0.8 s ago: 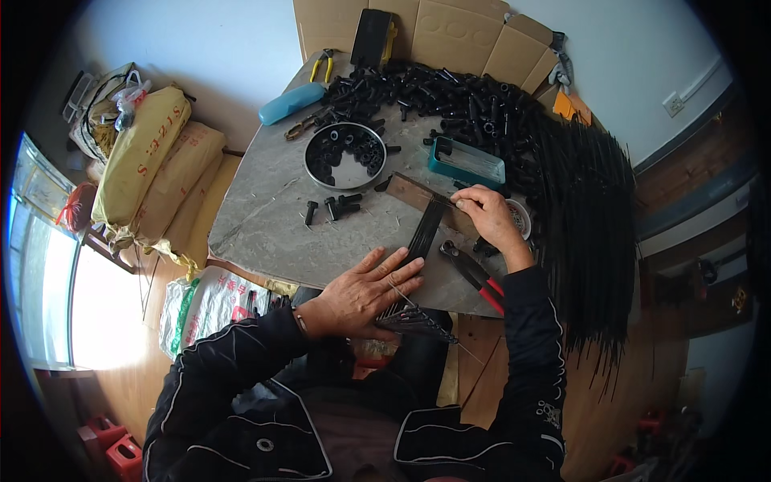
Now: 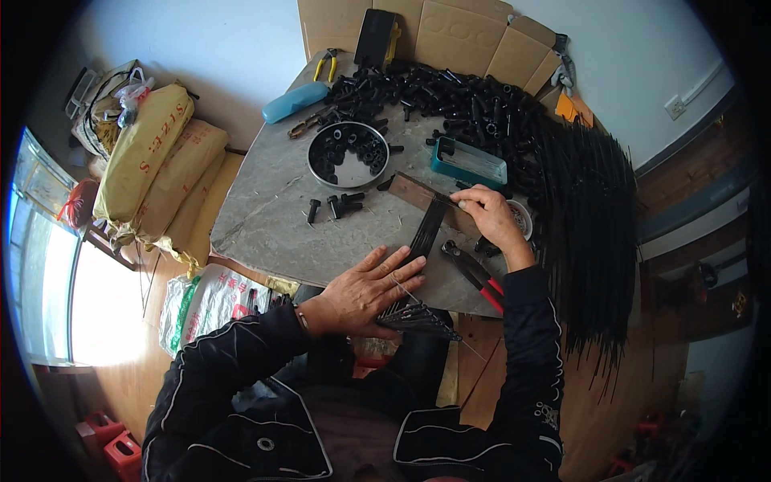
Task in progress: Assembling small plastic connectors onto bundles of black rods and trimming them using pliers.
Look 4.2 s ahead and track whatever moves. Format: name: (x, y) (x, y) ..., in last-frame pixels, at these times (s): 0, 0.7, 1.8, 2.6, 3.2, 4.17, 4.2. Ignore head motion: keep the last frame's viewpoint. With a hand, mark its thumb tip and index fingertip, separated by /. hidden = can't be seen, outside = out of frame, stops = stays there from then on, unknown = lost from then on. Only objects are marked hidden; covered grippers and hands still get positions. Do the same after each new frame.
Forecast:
bundle of black rods: (419, 249) (417, 248) hidden (418, 250) (411, 262) (352, 392) (353, 392)
right hand: (463, 202)/(455, 197) (457, 195)/(456, 192) (470, 199)/(465, 195) (462, 192)/(459, 178) (424, 247)/(409, 229) (366, 394)/(363, 388) (363, 394)/(359, 385)

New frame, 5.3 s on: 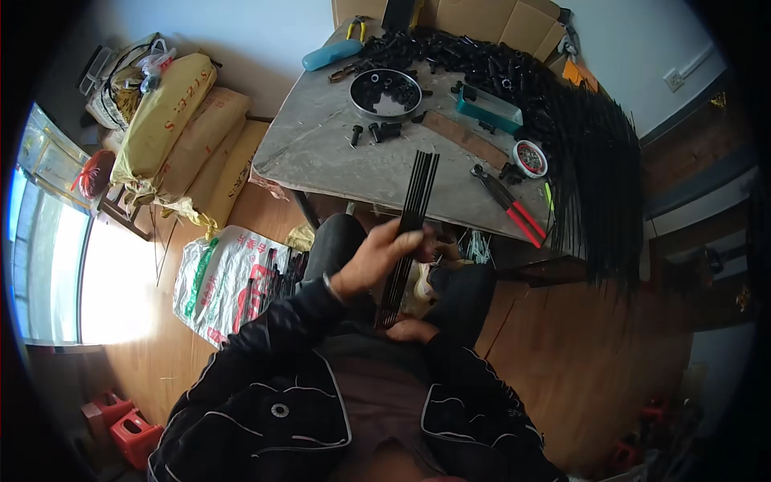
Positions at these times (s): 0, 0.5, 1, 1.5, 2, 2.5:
bundle of black rods: (408, 235) (451, 275) (422, 301) (422, 293) (421, 292) (435, 271)
left hand: (423, 239)/(432, 242) (458, 249)/(467, 270) (443, 262)/(451, 252) (438, 253)/(451, 245) (432, 253)/(444, 241) (472, 76)/(469, 73)
right hand: (377, 333)/(373, 325) (572, 266)/(516, 199) (472, 261)/(469, 256) (474, 255)/(466, 255) (421, 269)/(409, 261) (429, 263)/(418, 252)

